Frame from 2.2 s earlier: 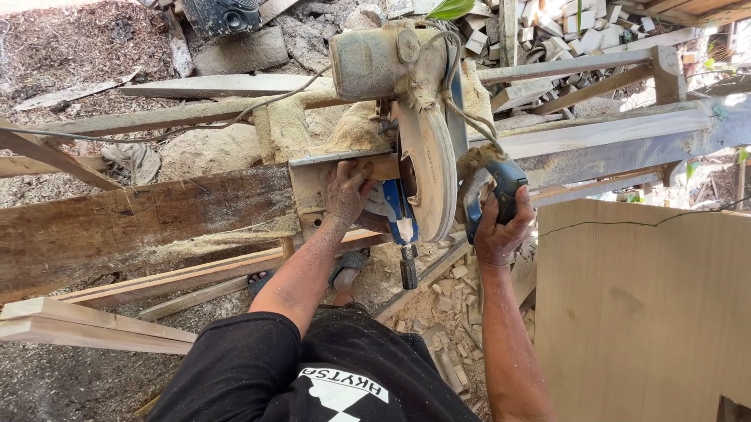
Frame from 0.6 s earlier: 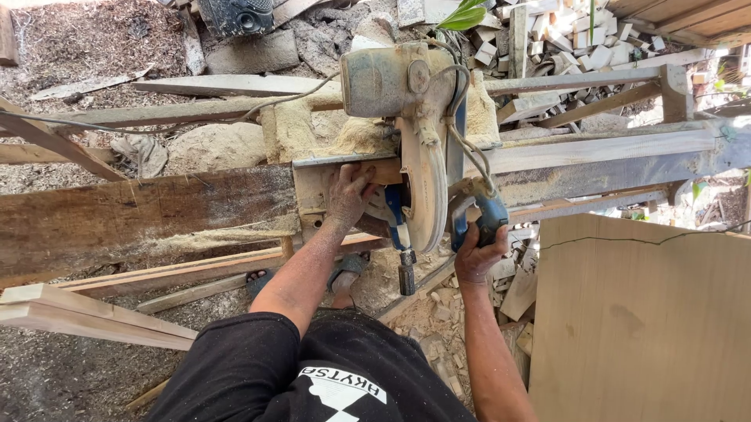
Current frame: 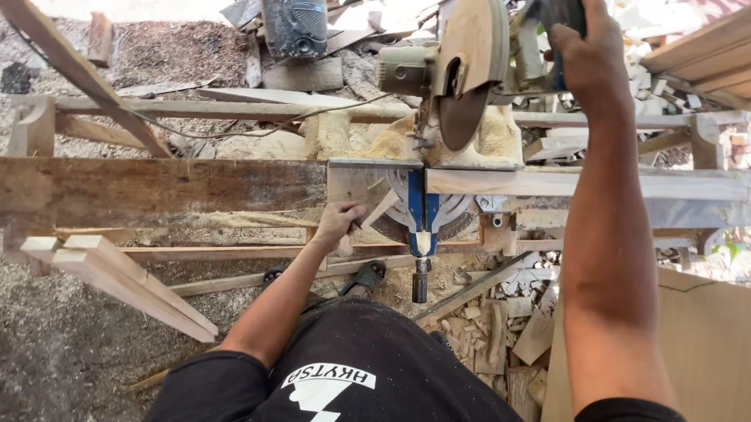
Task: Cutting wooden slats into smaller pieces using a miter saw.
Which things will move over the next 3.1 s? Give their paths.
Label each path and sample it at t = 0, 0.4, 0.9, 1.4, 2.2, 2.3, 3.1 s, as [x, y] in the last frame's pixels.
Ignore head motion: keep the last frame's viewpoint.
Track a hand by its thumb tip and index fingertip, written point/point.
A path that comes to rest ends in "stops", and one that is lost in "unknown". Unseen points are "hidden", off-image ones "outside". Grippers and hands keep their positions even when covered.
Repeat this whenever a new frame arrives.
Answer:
miter saw with blue handle: [472, 61] [453, 80] [453, 80] [453, 80] hidden hidden hidden
pale wooden slat: [569, 184] [569, 184] [560, 200] [542, 255] outside outside [76, 332]
small wooden offcut: [378, 209] [393, 258] hidden hidden hidden hidden hidden
left hand: [362, 207]/[364, 205] [376, 251]/[383, 252] [308, 273]/[308, 268] [273, 305]/[273, 300] outside outside [98, 324]/[54, 331]
right hand: [561, 29]/outside [403, 250]/[399, 248] [530, 208]/[528, 183] [491, 267]/[489, 236] [132, 416]/[112, 345] [144, 404]/[133, 338] [264, 314]/[280, 291]

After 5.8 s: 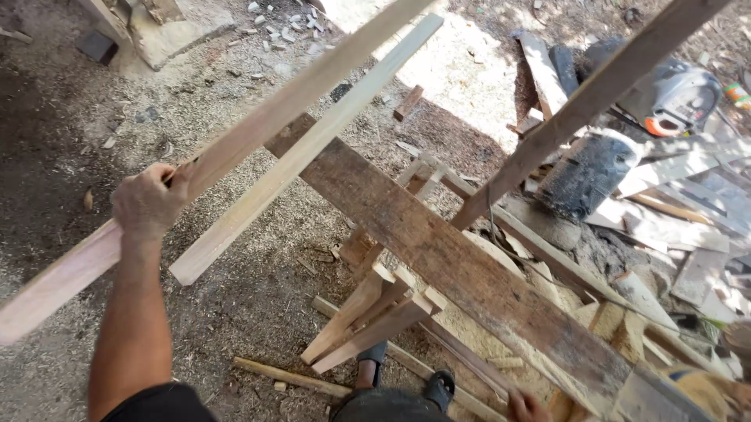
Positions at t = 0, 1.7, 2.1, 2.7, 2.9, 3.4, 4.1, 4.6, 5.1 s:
wooden slat with dark knot: [217, 158] [556, 284] [556, 270] [541, 269] [562, 285] [554, 284] [542, 269] stops
left hand: [188, 172]/[173, 185] [587, 338]/[604, 300] [637, 361]/[644, 326] [629, 357]/[626, 334] [650, 380]/[651, 342] [647, 379]/[654, 345] [634, 370]/[644, 336] stops
right hand: [512, 379]/[508, 377] outside outside outside outside outside outside outside outside

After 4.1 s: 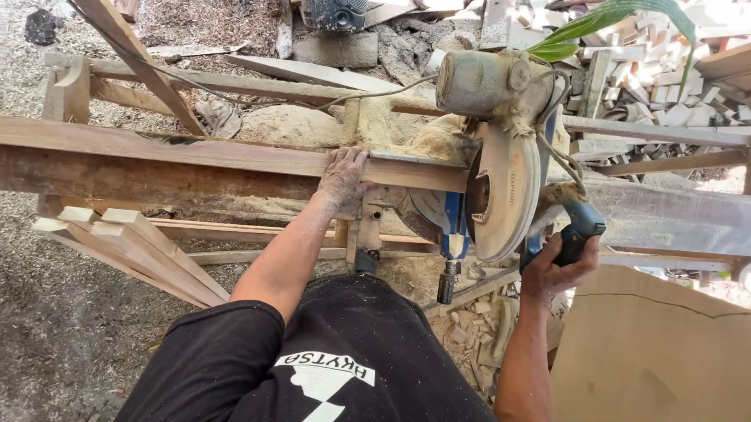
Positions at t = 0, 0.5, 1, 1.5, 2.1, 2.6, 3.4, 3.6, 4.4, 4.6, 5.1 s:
miter saw with blue handle: [510, 158] [508, 158] [507, 159] [506, 165] [554, 106] [536, 48] stops
wooden slat with dark knot: [229, 155] [226, 152] [227, 151] [229, 150] [225, 140] [219, 152] [342, 166] [385, 171] [443, 168] [487, 168] [570, 160]
left hand: [373, 187]/[366, 151] [374, 185]/[366, 148] [374, 184]/[366, 145] [374, 185]/[368, 147] [379, 183]/[372, 146] [261, 185]/[271, 151] [339, 167]/[346, 156] [275, 139]/[278, 143] [225, 178]/[217, 159] [269, 178]/[266, 161] [367, 190]/[359, 162]
right hand: [559, 237]/[596, 235] [556, 239]/[592, 239] [550, 239]/[584, 244] [544, 249]/[575, 254] [647, 140]/[689, 102] [482, 174]/[496, 175] [542, 237]/[534, 232] [452, 223]/[449, 219] [444, 196]/[449, 175] [475, 192]/[486, 174] [456, 183]/[482, 175]

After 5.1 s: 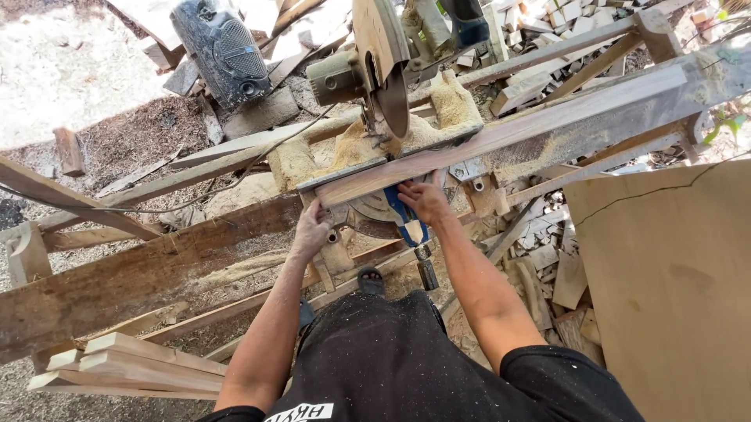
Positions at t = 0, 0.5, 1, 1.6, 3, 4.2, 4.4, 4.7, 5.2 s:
miter saw with blue handle: [383, 56] [383, 56] [383, 56] [413, 50] [421, 128] [431, 134] [431, 138] [433, 129] [435, 40]
wooden slat with dark knot: [505, 134] [536, 121] [533, 140] [521, 142] [524, 134] [523, 134] [523, 134] [543, 130] [543, 130]
left hand: [332, 221]/[318, 199] [363, 214]/[354, 177] [370, 216]/[361, 178] [367, 191]/[370, 174] [373, 180]/[374, 166] [375, 181]/[375, 164] [374, 182]/[375, 165] [366, 182]/[368, 168] [375, 197]/[363, 184]
right hand: [412, 188]/[437, 173] [446, 170]/[474, 157] [531, 57]/[533, 59] [472, 5]/outside [485, 182]/[511, 166] [484, 193]/[511, 183] [480, 201]/[507, 193] [488, 192]/[517, 178] [516, 30]/outside

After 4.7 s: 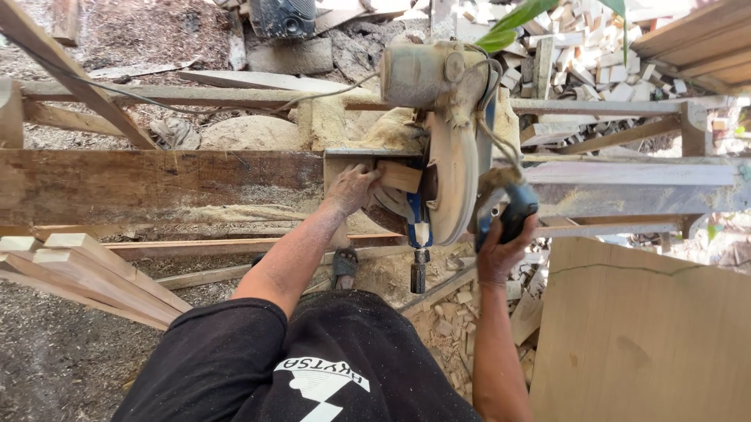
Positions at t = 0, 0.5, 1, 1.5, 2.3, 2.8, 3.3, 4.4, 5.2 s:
miter saw with blue handle: [453, 143] [478, 56] [465, 52] stops
wooden slat with dark knot: [569, 173] [569, 173] [569, 173] [598, 189] [243, 340] outside outside outside outside
small wooden offcut: [400, 177] [395, 179] [464, 265] hidden hidden hidden hidden hidden hidden
left hand: [378, 182]/[382, 168] [383, 199]/[374, 183] [400, 274]/[389, 240] [285, 301]/[271, 293] [218, 385]/[213, 377] outside outside outside outside/[76, 420]
right hand: [503, 222]/[537, 217] [585, 73]/[604, 32] [463, 243]/[464, 231] [541, 192]/[549, 157] [319, 347]/[316, 297] [159, 401]/[160, 376] [83, 412]/[85, 382] [237, 357]/[246, 349] outside

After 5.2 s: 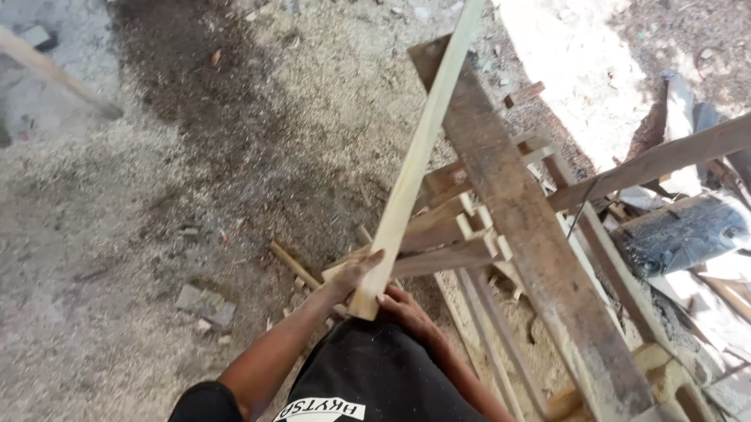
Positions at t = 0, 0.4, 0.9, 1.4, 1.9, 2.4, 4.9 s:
pale yellowish wooden slat: [420, 152] [447, 236] [535, 352] [612, 294] outside [596, 276] [561, 253]
left hand: [384, 253]/[387, 252] [417, 281]/[427, 284] [513, 272]/[528, 288] [652, 297]/[677, 321] outside/[718, 353] [580, 276]/[601, 262] [605, 381]/[631, 345]
right hand: [382, 296]/[375, 289] [420, 376]/[417, 350] outside outside outside outside outside

